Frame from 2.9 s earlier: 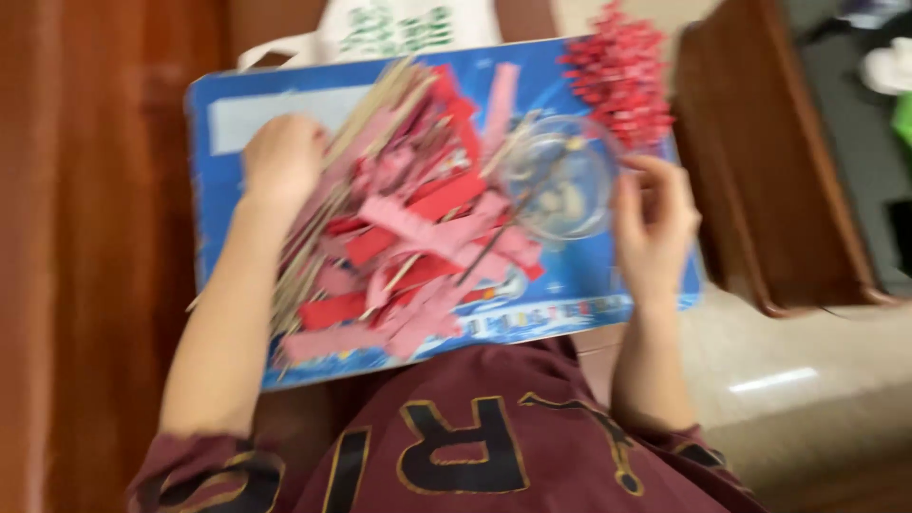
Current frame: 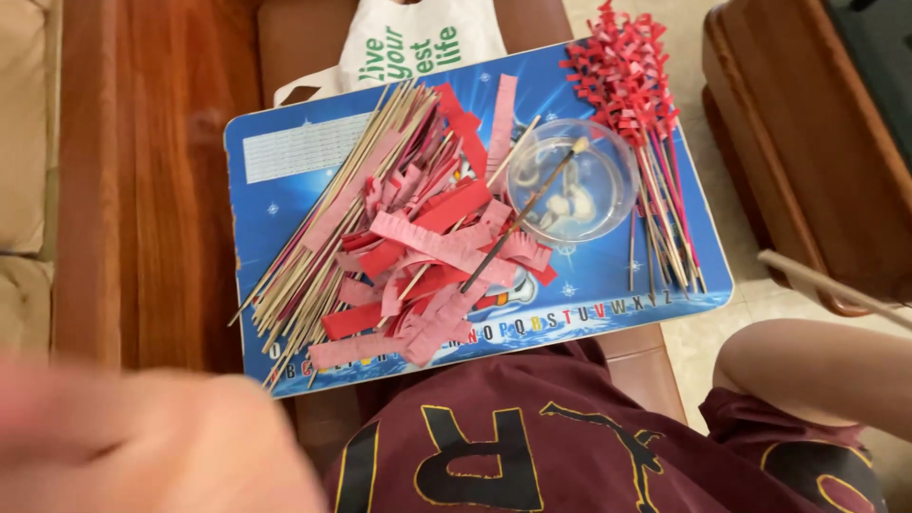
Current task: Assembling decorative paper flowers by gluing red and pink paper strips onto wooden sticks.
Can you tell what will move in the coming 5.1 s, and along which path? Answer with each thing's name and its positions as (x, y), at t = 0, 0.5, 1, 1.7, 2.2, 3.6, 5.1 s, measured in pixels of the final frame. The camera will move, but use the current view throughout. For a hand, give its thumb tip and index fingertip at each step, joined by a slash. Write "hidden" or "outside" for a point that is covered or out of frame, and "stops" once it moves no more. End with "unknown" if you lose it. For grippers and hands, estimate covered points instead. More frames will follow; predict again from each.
wooden stick: (841, 289) (800, 247) (745, 190) (701, 132) (667, 194) (674, 186) (620, 247)
red and pink fringed paper strip: (432, 245) (432, 245) (432, 245) (432, 245) (432, 245) (433, 242) (546, 260)

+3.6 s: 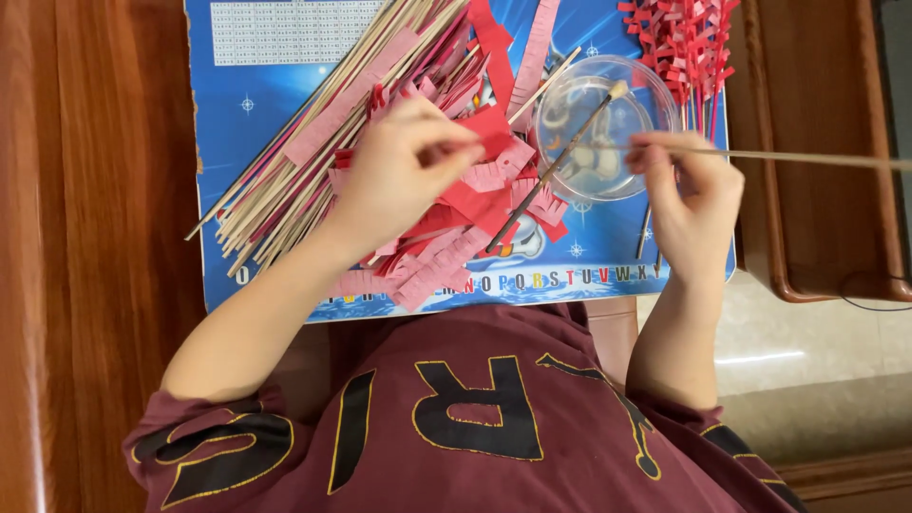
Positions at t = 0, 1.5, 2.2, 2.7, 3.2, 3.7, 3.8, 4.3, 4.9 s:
wooden stick: (755, 155) (689, 210) (629, 195) (727, 185) (610, 189) (595, 193) (593, 193) (593, 200) (590, 203)
red and pink fringed paper strip: (463, 168) (588, 211) (556, 134) (502, 95) (564, 69) (589, 51) (595, 61) (609, 58) (619, 100)
left hand: (475, 158)/(475, 147) (577, 220)/(580, 157) (522, 90)/(548, 90) (471, 34)/(463, 12) (538, 21)/outside (543, 50)/(571, 25) (544, 55)/(569, 25) (547, 79)/(568, 36) (548, 84)/(568, 52)
right hand: (653, 148)/(639, 140) (638, 159)/(689, 101) (569, 194)/(618, 119) (744, 139)/(746, 81) (614, 213)/(618, 175) (604, 215)/(601, 181) (602, 216)/(599, 181) (605, 220)/(597, 188) (596, 224)/(597, 192)

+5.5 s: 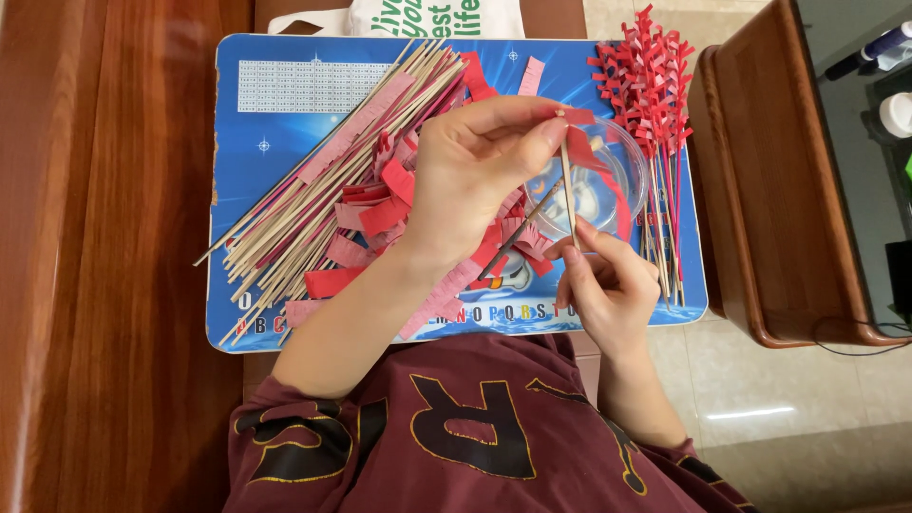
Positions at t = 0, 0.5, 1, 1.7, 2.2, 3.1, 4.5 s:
wooden stick: (576, 239) (570, 242) (570, 245) (567, 248) (573, 238) (571, 267) (555, 236)
red and pink fringed paper strip: (596, 164) (608, 189) (590, 172) (595, 212) (597, 188) (571, 239) (547, 170)
left hand: (549, 134)/(562, 107) (551, 135)/(568, 115) (547, 143)/(562, 128) (548, 136)/(560, 121) (546, 133)/(570, 113) (565, 173)/(591, 173) (525, 125)/(556, 135)
right hand: (570, 252)/(578, 219) (567, 255)/(575, 226) (568, 262)/(573, 232) (572, 266)/(565, 229) (578, 255)/(571, 222) (582, 275)/(563, 256) (564, 259)/(567, 257)

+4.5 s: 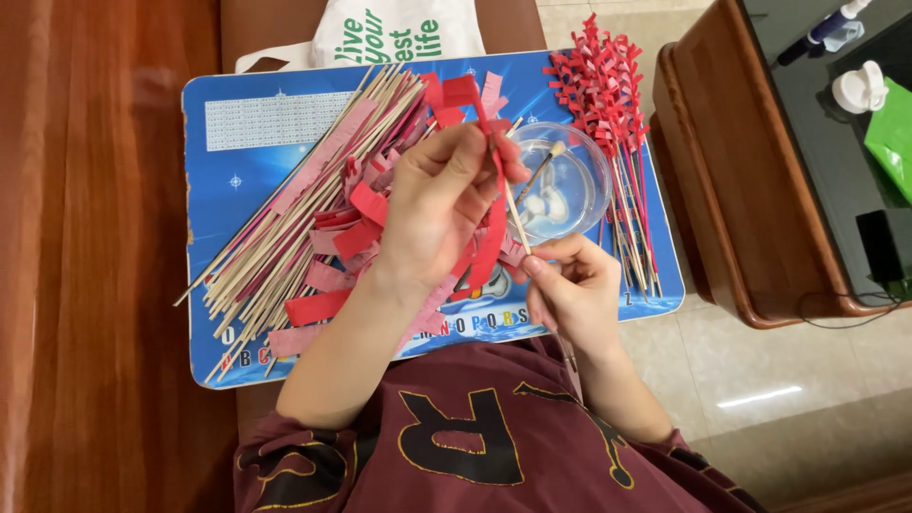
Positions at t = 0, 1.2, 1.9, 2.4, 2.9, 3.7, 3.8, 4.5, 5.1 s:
wooden stick: (523, 239) (524, 234) (528, 222) (531, 227) (528, 221) (532, 223) (532, 224) (538, 212) (539, 204)
red and pink fringed paper strip: (496, 178) (505, 173) (517, 144) (515, 156) (509, 152) (518, 155) (523, 152) (535, 148) (530, 144)
left hand: (469, 138)/(500, 145) (473, 144)/(492, 138) (508, 160)/(522, 152) (514, 176)/(524, 168) (503, 163)/(523, 158) (515, 179)/(536, 168) (517, 180)/(542, 170) (511, 178)/(545, 175) (494, 169)/(531, 170)
right hand: (534, 261)/(536, 259) (540, 253)/(534, 252) (543, 249)/(539, 246) (547, 255)/(538, 253) (533, 252)/(541, 252) (538, 256)/(544, 266) (542, 255)/(544, 264) (549, 260)/(543, 264) (559, 255)/(543, 260)

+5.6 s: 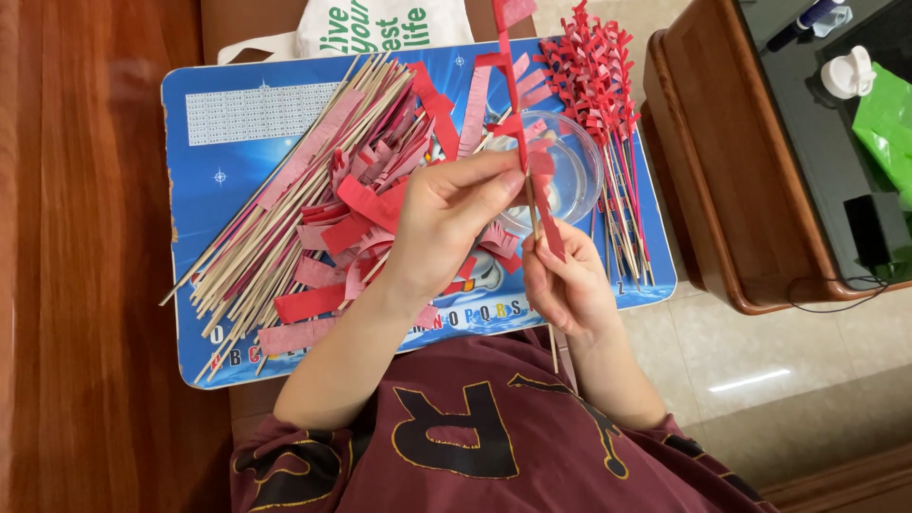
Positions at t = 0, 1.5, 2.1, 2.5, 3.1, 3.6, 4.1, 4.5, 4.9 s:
wooden stick: (529, 190) (518, 190) (512, 186) (499, 187) (499, 185) (524, 183) (538, 186) (517, 177) (517, 181)
red and pink fringed paper strip: (519, 128) (508, 114) (489, 108) (477, 107) (471, 99) (509, 97) (510, 94) (488, 99) (490, 106)
left hand: (510, 179)/(537, 163) (503, 166)/(521, 156) (492, 159)/(507, 157) (484, 156)/(492, 148) (480, 137)/(488, 137) (518, 146)/(520, 147) (522, 143)/(528, 149) (503, 137)/(506, 139) (502, 140)/(506, 142)
right hand: (549, 241)/(530, 244) (535, 230)/(515, 227) (523, 236)/(511, 226) (578, 191)/(561, 175) (631, 164)/(594, 148) (635, 175)/(589, 154) (601, 188)/(566, 171) (590, 232)/(582, 194) (593, 257)/(587, 221)

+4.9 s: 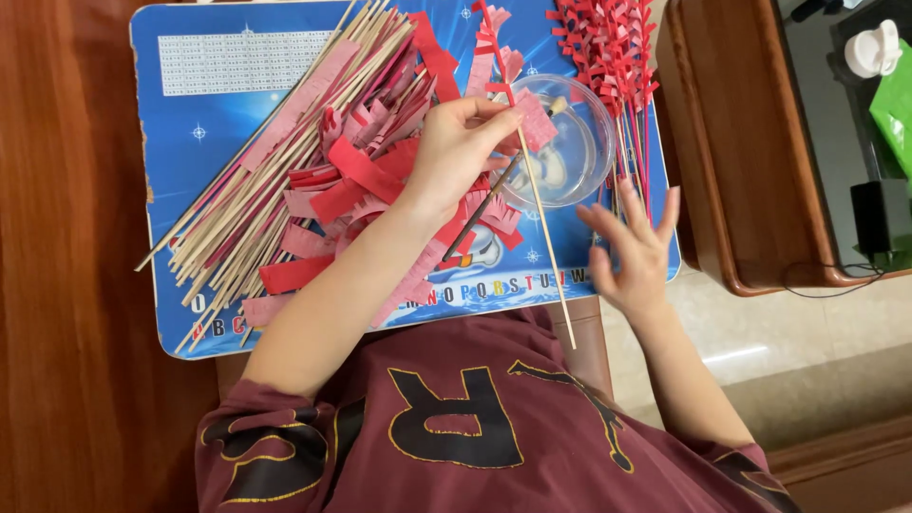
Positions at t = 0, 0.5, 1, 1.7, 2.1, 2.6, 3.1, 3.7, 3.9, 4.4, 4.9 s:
wooden stick: (527, 160) (533, 165) (534, 155) (540, 161) (542, 164) (543, 174) (548, 169) (548, 170) (550, 170) (544, 163) (541, 167)
red and pink fringed paper strip: (504, 74) (513, 74) (493, 56) (515, 46) (523, 56) (520, 62) (526, 65) (542, 63) (553, 63) (547, 47) (544, 53)
left hand: (515, 113)/(518, 115) (525, 127)/(528, 131) (508, 97)/(511, 97) (521, 113)/(542, 122) (528, 125)/(551, 134) (521, 134)/(547, 133) (532, 144)/(555, 145) (542, 159)/(555, 146) (545, 162)/(558, 146) (538, 153)/(557, 147) (536, 157)/(556, 153)
right hand: (599, 244)/(596, 206) (624, 199)/(645, 153) (552, 218)/(561, 200) (552, 226)/(550, 208) (551, 231)/(549, 212) (553, 243)/(548, 224) (568, 239)/(545, 231) (566, 243)/(530, 238) (555, 249)/(528, 240) (546, 245)/(521, 238) (543, 247)/(517, 245)

